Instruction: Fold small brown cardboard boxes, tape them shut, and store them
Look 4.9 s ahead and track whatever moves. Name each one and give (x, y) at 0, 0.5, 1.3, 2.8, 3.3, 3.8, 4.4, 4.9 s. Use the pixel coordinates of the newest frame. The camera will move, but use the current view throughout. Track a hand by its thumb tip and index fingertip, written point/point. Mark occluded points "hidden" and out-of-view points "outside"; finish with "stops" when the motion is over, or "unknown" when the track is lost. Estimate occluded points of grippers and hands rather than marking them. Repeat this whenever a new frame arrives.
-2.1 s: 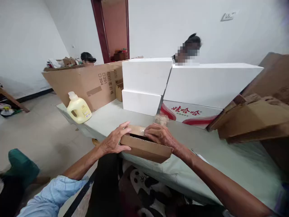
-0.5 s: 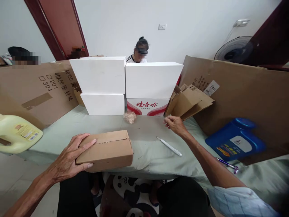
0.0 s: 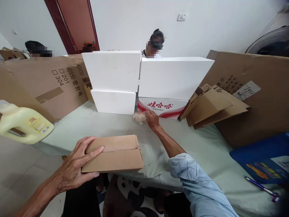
small brown cardboard box: (114, 154) (116, 154) (118, 153) (123, 160) (124, 158) (128, 158) (132, 152) (132, 150)
left hand: (96, 166)/(104, 147) (97, 166)/(105, 147) (98, 167)/(105, 145) (97, 172)/(111, 147) (95, 172)/(105, 155) (97, 172)/(104, 154) (109, 149)/(98, 136) (110, 143)/(100, 133)
right hand: (146, 113)/(145, 115) (140, 119)/(140, 120) (135, 119)/(139, 116) (139, 163)/(138, 164) (138, 169)/(139, 165) (150, 158)/(151, 148) (151, 152)/(162, 133) (148, 158)/(145, 151)

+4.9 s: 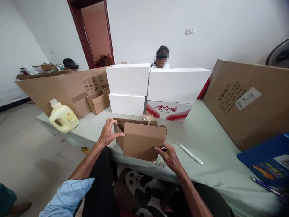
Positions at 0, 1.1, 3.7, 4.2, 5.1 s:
small brown cardboard box: (99, 102) (99, 102) (99, 102) (101, 100) (95, 108)
left hand: (125, 133)/(117, 125) (122, 123)/(118, 110) (96, 105)/(91, 97) (95, 104)/(93, 102) (88, 111)/(89, 112)
right hand: (154, 146)/(152, 143) (160, 154)/(160, 159) unknown

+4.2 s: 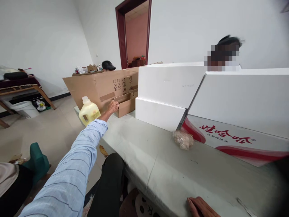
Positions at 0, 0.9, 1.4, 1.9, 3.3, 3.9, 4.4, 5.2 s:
small brown cardboard box: (126, 105) (118, 114) (117, 140) (149, 192) (157, 192) (152, 191) (149, 189) (148, 187)
white utility knife: (246, 208) (246, 208) (246, 208) (246, 208) (232, 190) (175, 178) (174, 173) (176, 175)
left hand: (120, 106)/(118, 104) (111, 113)/(111, 114) (108, 117)/(106, 119) (129, 153)/(126, 153) (130, 191)/(127, 164) (129, 192)/(123, 171) (130, 195)/(124, 171) (129, 196)/(127, 169)

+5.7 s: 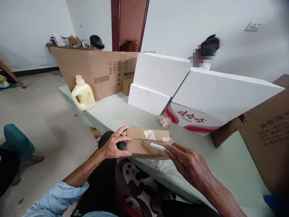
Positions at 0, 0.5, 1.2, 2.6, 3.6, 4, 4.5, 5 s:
small brown cardboard box: (148, 143) (147, 143) (148, 144) (149, 143) (151, 145) (153, 146) stops
white utility knife: (157, 146) (153, 145) (151, 146) (147, 146) (187, 166) (197, 171) (231, 196) (231, 196)
left hand: (130, 153)/(132, 141) (130, 154)/(132, 141) (130, 154)/(128, 142) (131, 154)/(130, 141) (130, 153)/(130, 142) (130, 154)/(138, 138) (127, 149)/(140, 135) (140, 156)/(147, 139)
right hand: (169, 149)/(163, 148) (163, 148)/(161, 148) (162, 150)/(161, 151) (157, 150)/(156, 151) unknown

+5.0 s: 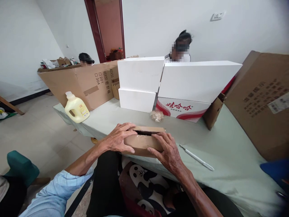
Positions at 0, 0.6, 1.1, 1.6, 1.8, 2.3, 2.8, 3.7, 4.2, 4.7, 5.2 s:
small brown cardboard box: (143, 142) (140, 139) (141, 140) (143, 141) (146, 140) (147, 141) (148, 140) (148, 140) (151, 142) (156, 146) (157, 148)
left hand: (134, 152)/(138, 135) (130, 131)/(135, 125) (127, 141)/(135, 134) (117, 145)/(129, 132) (121, 145)/(128, 132) (123, 139)/(119, 128) (125, 138)/(120, 126) (128, 126)/(123, 118) (128, 114)/(124, 118) (122, 118)/(127, 117) (133, 139)/(136, 141)
right hand: (149, 145)/(151, 137) (148, 150)/(150, 146) (146, 154)/(154, 152) (152, 147)/(161, 142) (156, 146)/(165, 139) (163, 147)/(172, 139) (170, 141)/(179, 137) (160, 153)/(159, 151) (165, 163)/(160, 163) (179, 158)/(175, 148) (178, 158)/(173, 151)

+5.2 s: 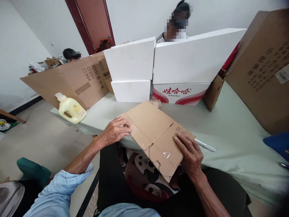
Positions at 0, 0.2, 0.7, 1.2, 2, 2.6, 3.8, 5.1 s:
small brown cardboard box: (156, 137) (156, 139) (154, 143) (152, 146) (142, 154) (153, 151) (162, 144) (267, 123)
left hand: (130, 132)/(133, 134) (129, 133)/(131, 139) (129, 140)/(127, 146) (128, 140)/(125, 143) (156, 140)/(153, 142) (155, 98)/(155, 99) (154, 109)/(157, 106) (149, 130)/(155, 126)
right hand: (178, 145)/(173, 138) (179, 146)/(173, 139) (176, 148)/(171, 140) (174, 150)/(169, 141) (164, 152)/(158, 143) (175, 152)/(169, 145) (190, 153)/(188, 143) (240, 146)/(243, 141)

